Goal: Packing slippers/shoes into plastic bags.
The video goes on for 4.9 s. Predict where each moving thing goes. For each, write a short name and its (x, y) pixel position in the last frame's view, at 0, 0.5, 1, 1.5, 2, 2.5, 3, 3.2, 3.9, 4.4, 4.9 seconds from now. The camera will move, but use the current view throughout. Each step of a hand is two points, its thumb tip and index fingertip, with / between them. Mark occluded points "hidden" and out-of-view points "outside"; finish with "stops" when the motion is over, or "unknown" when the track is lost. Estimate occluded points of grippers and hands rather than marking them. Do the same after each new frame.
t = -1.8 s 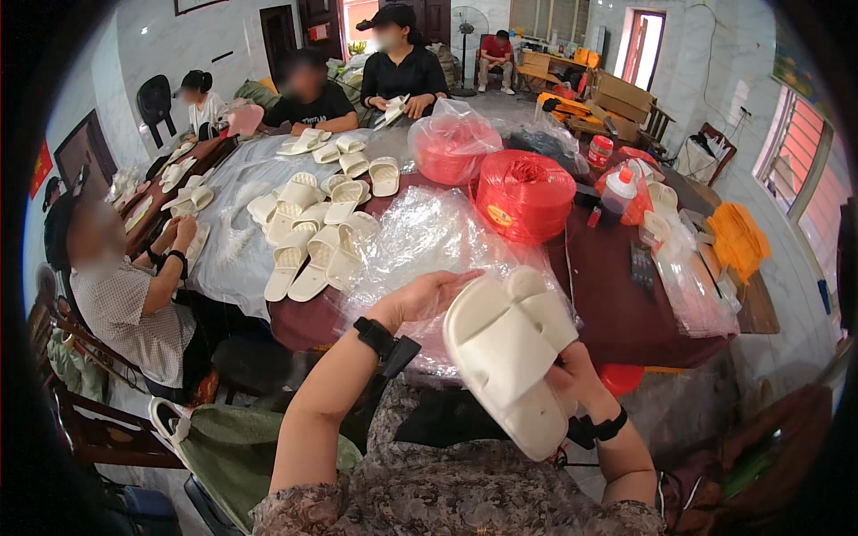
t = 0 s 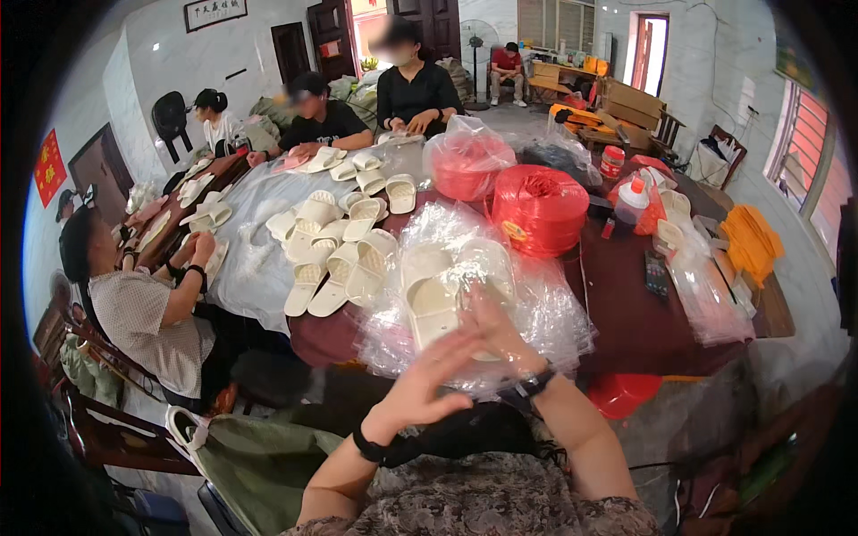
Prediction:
pair of cream slippers: (453, 292) (458, 298) (456, 308) (442, 338) (256, 361) (281, 481) hidden hidden hidden hidden hidden
clear plastic bag: (459, 295) (461, 307) (457, 319) (448, 347) (266, 380) (281, 487) hidden hidden hidden hidden hidden
left hand: (476, 398)/(481, 344) (436, 364)/(409, 336) (426, 383)/(439, 366) (435, 370)/(438, 359) (237, 393)/(239, 395) (255, 465)/(259, 476) (345, 476)/(336, 465) (354, 463)/(347, 446) (351, 460)/(354, 452) (361, 470)/(362, 458) (359, 296)/(334, 279)
right hand: (461, 307)/(469, 295) (533, 366)/(527, 346) (503, 353)/(522, 322) (501, 363)/(502, 344) (513, 344)/(516, 313) (505, 347)/(510, 314) (509, 346)/(515, 313) (509, 349)/(516, 316) (502, 353)/(515, 320) stops

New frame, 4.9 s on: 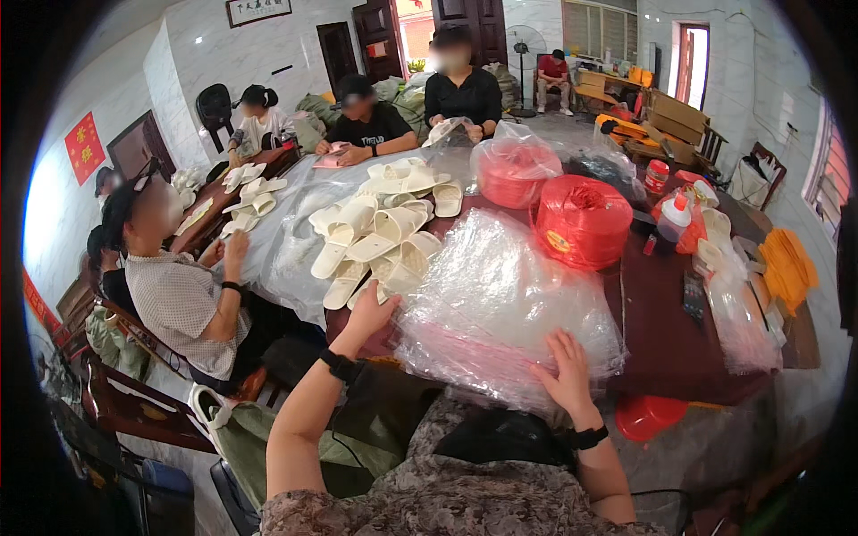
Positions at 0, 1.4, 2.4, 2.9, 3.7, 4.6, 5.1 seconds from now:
pair of cream slippers: (402, 264) (462, 208) (539, 314) (540, 312) (539, 311) (531, 315) (531, 317)
left hand: (401, 299)/(378, 280) (424, 285)/(432, 267) (511, 356)/(497, 321) (512, 355)/(499, 322) (510, 356)/(497, 321) outside/(140, 516) unknown
right hand: (534, 369)/(551, 337) (534, 368)/(549, 336) (573, 346)/(575, 331) (571, 346)/(574, 331) (566, 347)/(569, 331) (559, 349)/(557, 333) (558, 351)/(558, 334)

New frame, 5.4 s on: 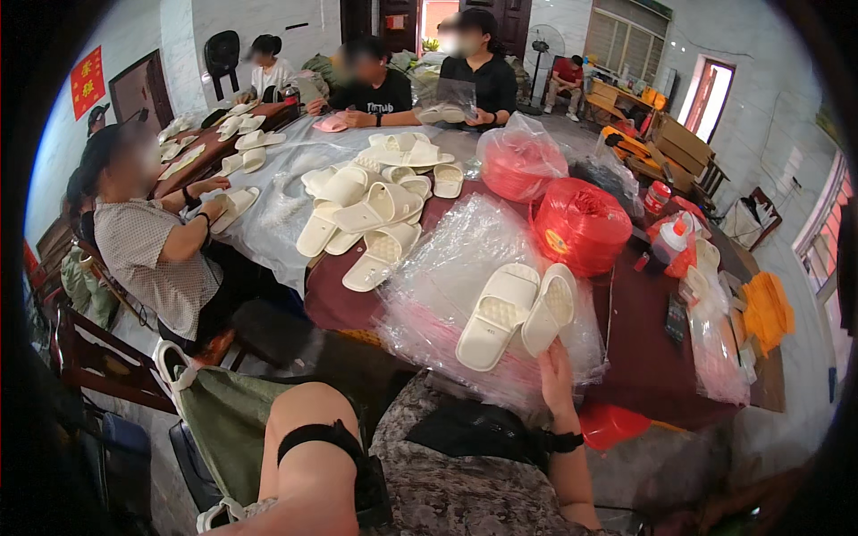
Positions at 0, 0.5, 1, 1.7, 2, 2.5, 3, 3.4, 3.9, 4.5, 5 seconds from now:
pair of cream slippers: (519, 314) (516, 312) (519, 314) (525, 312) (531, 309) (533, 308) (527, 297) (524, 296) (516, 293) (518, 294) (539, 290)
right hand: (542, 353)/(543, 334) (544, 351)/(545, 334) (544, 351)/(543, 335) (535, 353)/(537, 337) (532, 352)/(535, 337) (547, 346)/(551, 336) (562, 325)/(561, 322) (565, 333)/(563, 326) (560, 341)/(569, 325) (515, 290)/(533, 284) (552, 290)/(556, 301)

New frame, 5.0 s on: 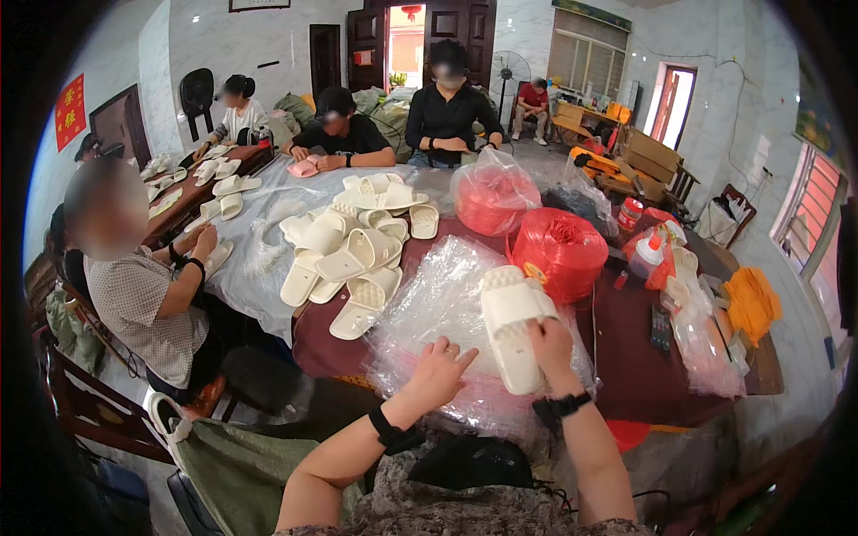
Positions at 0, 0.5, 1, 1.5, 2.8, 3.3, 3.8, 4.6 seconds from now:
pair of cream slippers: (519, 322) (599, 379) (610, 408) (522, 456) (482, 331) (469, 322) (462, 337) (278, 344)
clear plastic bag: (456, 322) (474, 328) (484, 334) (479, 330) (480, 334) (472, 336) (463, 351) (281, 360)
left hand: (464, 385)/(471, 351) (472, 365)/(475, 352) (423, 369)/(422, 361) (486, 375)/(493, 365) (527, 443)/(552, 414) (421, 372)/(394, 342) (433, 396)/(443, 390) (278, 412)/(268, 405)
right hand: (532, 320)/(537, 329) (610, 379)/(601, 375) (622, 411)/(618, 403) (544, 444)/(534, 429) (483, 330)/(495, 335) (492, 457)/(477, 434) (488, 392)/(510, 353) (511, 391)/(516, 364)

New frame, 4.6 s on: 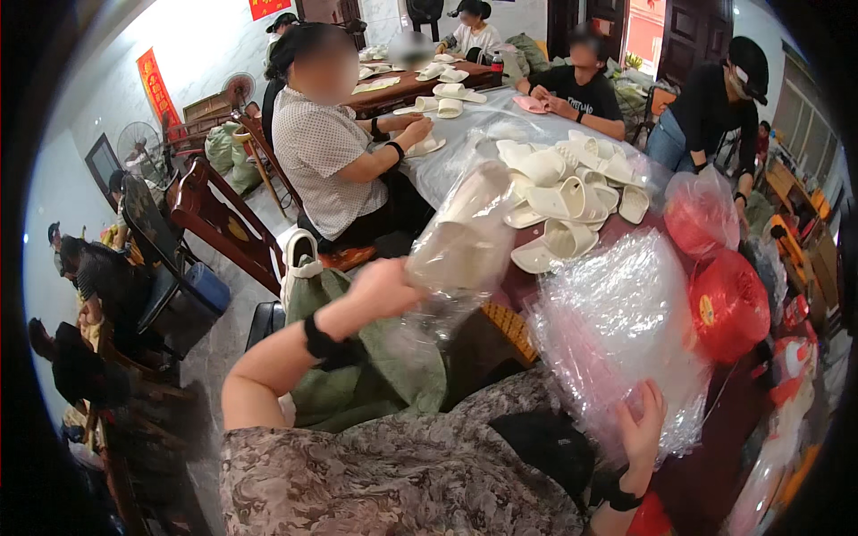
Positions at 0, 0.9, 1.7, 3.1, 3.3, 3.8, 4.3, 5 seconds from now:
pair of cream slippers: (552, 188) (552, 188) (552, 188) (552, 188) (552, 188) (547, 188) (590, 147) (635, 332)
green woven sack: (369, 362) (369, 362) (351, 328) (386, 339) (393, 325) stops
left hand: (426, 297)/(417, 287) (401, 408)/(389, 394) (428, 379)/(404, 349) (473, 343)/(443, 329) (487, 311)/(452, 300) (536, 191)/(528, 194) (550, 164)/(552, 161) (631, 389)/(636, 378)
right hand: (627, 406)/(647, 385) (622, 410)/(642, 387) (612, 408)/(635, 387) (607, 407)/(631, 388) (609, 408)/(632, 389) (606, 408)/(630, 390) (606, 407)/(631, 388) (657, 396)/(669, 385)

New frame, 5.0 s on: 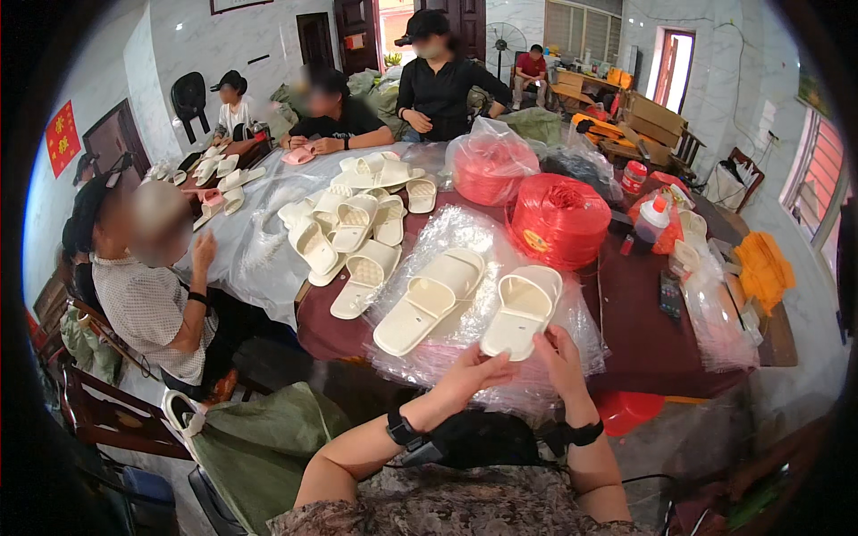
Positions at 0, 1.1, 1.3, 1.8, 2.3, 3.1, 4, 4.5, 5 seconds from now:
pair of cream slippers: (476, 306) (481, 300) (479, 309) (496, 302) (495, 302) (517, 320) (577, 365) (518, 391) (505, 419)
clear plastic bag: hidden hidden hidden hidden hidden (444, 292) (459, 310) (479, 296) (478, 295)
left hand: (502, 354)/(502, 340) (426, 323)/(396, 286) (419, 326)/(396, 286) (459, 324)/(453, 303) (460, 325)/(453, 309) (469, 353)/(475, 322) (444, 376)/(439, 357) (473, 360)/(472, 330) (473, 342)/(477, 329)
right hand: (536, 339)/(542, 322) (544, 319)/(544, 301) (550, 326)/(549, 309) (543, 332)/(542, 318) (500, 303)/(518, 286) (518, 313)/(535, 321) (593, 366)/(588, 353) (538, 392)/(536, 367) (536, 414)/(528, 393)

